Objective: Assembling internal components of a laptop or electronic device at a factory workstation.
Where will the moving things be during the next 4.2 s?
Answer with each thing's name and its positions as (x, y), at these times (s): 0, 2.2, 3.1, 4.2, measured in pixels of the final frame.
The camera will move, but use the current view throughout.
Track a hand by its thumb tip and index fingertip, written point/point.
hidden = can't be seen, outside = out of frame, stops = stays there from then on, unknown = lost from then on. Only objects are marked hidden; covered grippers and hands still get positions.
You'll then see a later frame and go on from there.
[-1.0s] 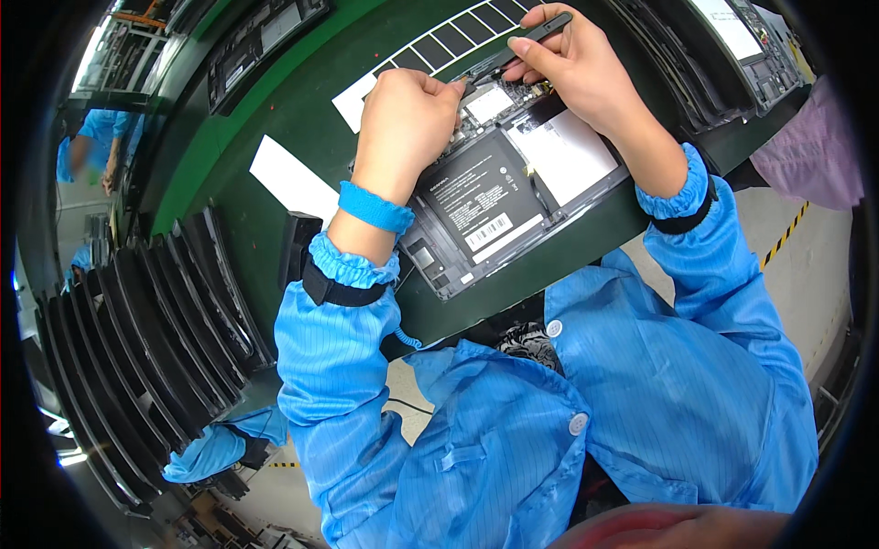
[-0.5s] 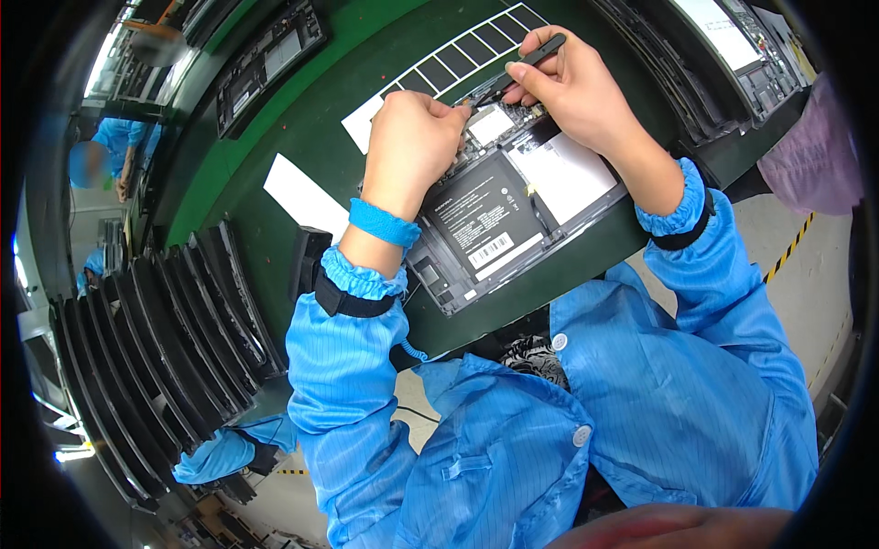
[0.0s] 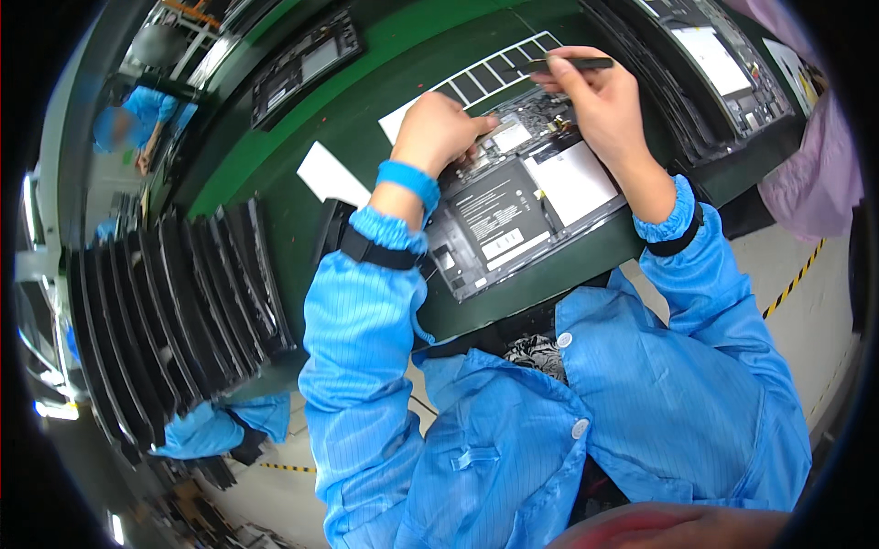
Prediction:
black tweezers: (566, 65) (537, 106) (459, 131) (461, 129)
left hand: (494, 123)/(473, 144) (420, 218)/(410, 208) (426, 212)/(411, 223) (458, 231)/(428, 184)
right hand: (553, 60)/(548, 55) (513, 118)/(504, 109) (443, 131)/(448, 135) (449, 134)/(450, 132)

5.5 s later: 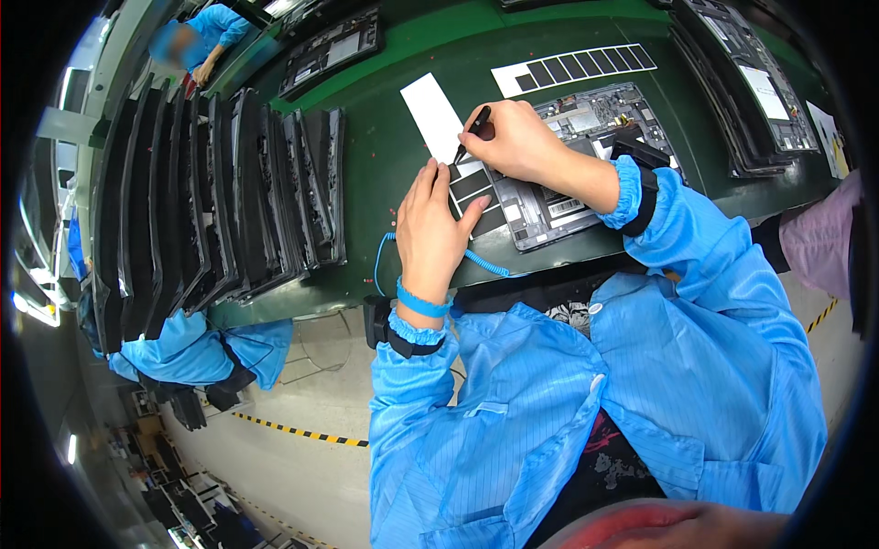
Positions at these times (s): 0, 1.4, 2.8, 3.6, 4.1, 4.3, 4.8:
black tweezers: (471, 133) (472, 127) (624, 96) (649, 122) (634, 16) outside (407, 21)
open laptop chassis with battery and circuit board: (577, 165) (577, 165) (577, 165) (559, 169) (518, 6) outside (347, 35)
open laptop chassis with battery and circuit board: (330, 52) (330, 52) (330, 52) (330, 52) (330, 52) (330, 52) (260, 105)
left hand: (481, 201)/(441, 168) (474, 198)/(438, 169) (594, 203)/(603, 170) (495, 221)/(461, 196) (369, 37)/(369, 37) (305, 93)/(297, 93) (297, 119)/(291, 118)
right hand: (466, 137)/(470, 134) (463, 125)/(461, 123) (609, 98)/(604, 99) (647, 136)/(641, 117) (605, 21)/outside outside (403, 29)/(401, 8)

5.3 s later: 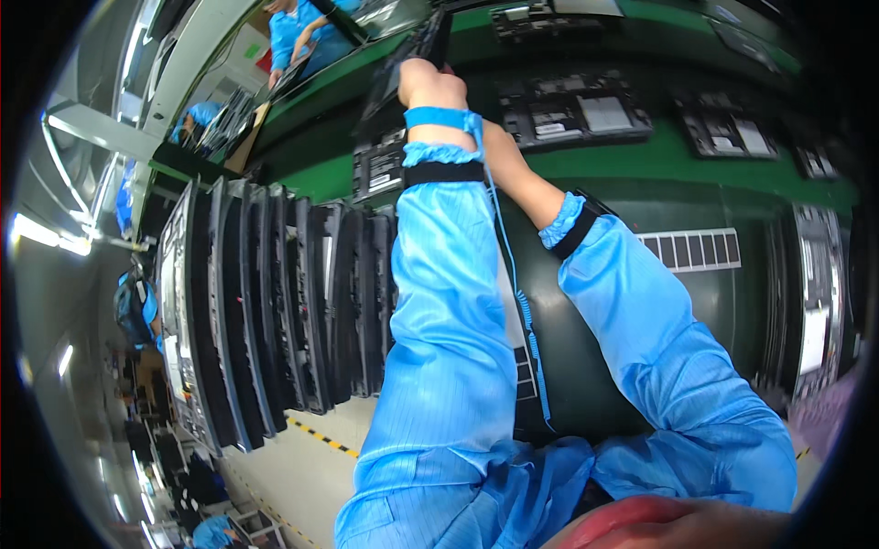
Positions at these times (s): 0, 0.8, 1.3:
open laptop chassis with battery and circuit board: (385, 167) (404, 166) (404, 166)
open laptop chassis with battery and circuit board: (404, 80) (650, 366) (641, 350)
left hand: (411, 61)/(419, 62) (598, 477)/(603, 465) (467, 144)/(460, 144)
right hand: (459, 139)/(462, 133) (711, 333)/(719, 302) (705, 333)/(715, 304)

